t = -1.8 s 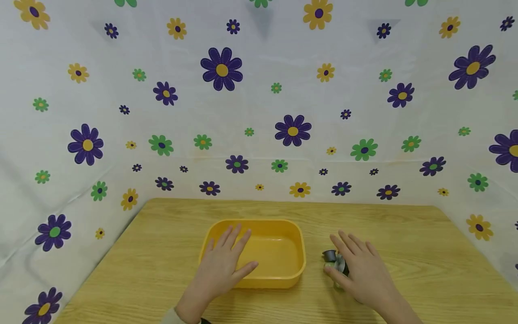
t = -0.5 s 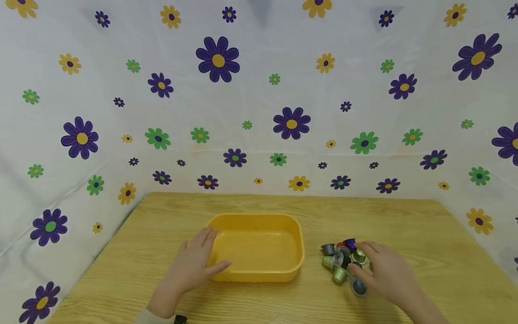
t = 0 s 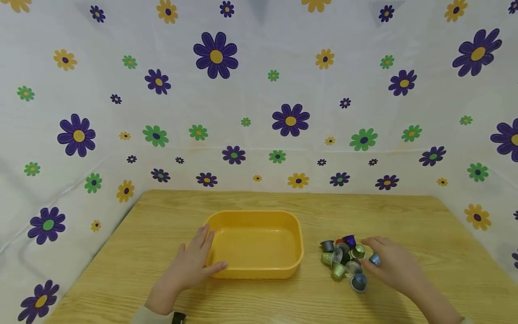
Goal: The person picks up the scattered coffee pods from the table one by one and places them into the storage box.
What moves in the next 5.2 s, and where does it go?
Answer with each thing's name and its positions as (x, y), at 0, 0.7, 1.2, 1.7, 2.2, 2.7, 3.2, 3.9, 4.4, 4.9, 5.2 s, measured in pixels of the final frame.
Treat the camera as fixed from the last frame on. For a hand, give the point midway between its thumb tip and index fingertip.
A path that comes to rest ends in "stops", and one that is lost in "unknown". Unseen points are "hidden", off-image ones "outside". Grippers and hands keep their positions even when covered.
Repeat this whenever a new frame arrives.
light blue coffee pod: (375, 260) (376, 259) (376, 259) (375, 260) (375, 260) (378, 257) (375, 245) (366, 237) (349, 234) (333, 233) (325, 232)
right hand: (345, 246) (357, 250) (362, 259) (361, 259) (361, 258) (362, 255) (359, 244) (350, 235) (333, 232) (319, 232) (310, 231)

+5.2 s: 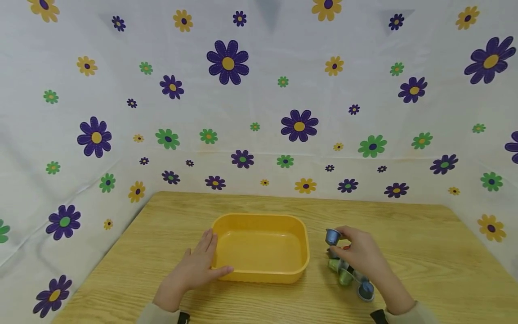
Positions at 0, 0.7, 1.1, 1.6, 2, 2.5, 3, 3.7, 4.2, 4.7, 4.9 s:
light blue coffee pod: (333, 237) (314, 234) (293, 234) (271, 238) (248, 242) (234, 246) (235, 250) (233, 249) (238, 247) (239, 243) (240, 243)
right hand: (318, 235) (301, 232) (281, 233) (262, 237) (242, 243) (229, 246) (230, 249) (228, 249) (234, 244) stops

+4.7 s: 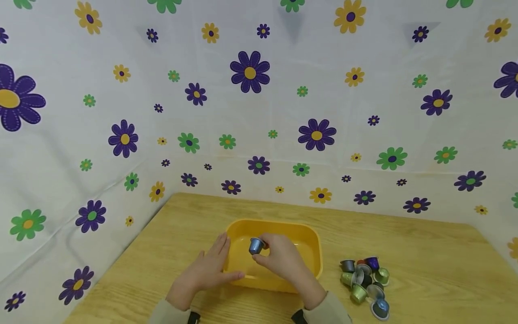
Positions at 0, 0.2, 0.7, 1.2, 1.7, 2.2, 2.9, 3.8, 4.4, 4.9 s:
light blue coffee pod: (256, 246) (257, 245) (253, 253) (249, 268) stops
right hand: (248, 248) (247, 247) (245, 247) (248, 245) (264, 247) (285, 252) (311, 251) (352, 260) (365, 266) (367, 268)

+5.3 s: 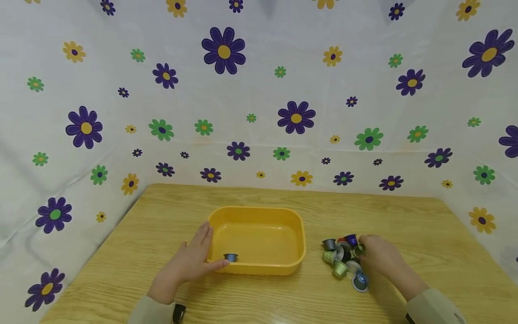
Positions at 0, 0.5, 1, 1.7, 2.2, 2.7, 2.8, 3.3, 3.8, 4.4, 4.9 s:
olive green coffee pod: (359, 250) (359, 250) (359, 252) (363, 248) (356, 244) (332, 247) (328, 248) (299, 247) (275, 247) (262, 244) (261, 243)
right hand: (347, 248) (345, 247) (345, 249) (346, 246) (339, 242) (316, 242) (312, 242) (283, 243) (261, 243) (250, 240) (248, 240)

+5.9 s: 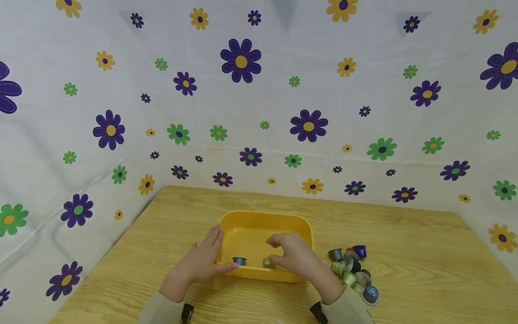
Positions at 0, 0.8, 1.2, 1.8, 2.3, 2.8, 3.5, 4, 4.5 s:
right hand: (259, 246) (269, 244) (286, 247) (318, 254) (341, 259) (350, 253) (351, 253) (349, 250) (347, 261)

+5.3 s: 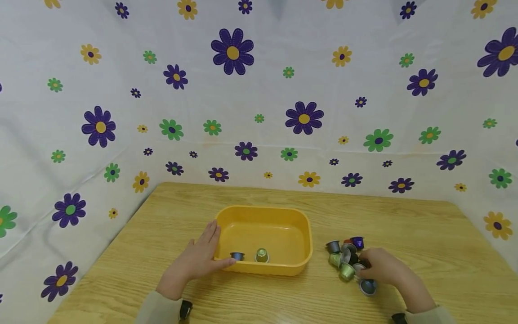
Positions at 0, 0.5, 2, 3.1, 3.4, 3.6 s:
dark coffee pod with silver lid: (359, 270) (359, 271) (351, 257) (319, 245) (308, 242) (302, 242)
right hand: (346, 266) (344, 266) (334, 249) (304, 239) (293, 238) (289, 238)

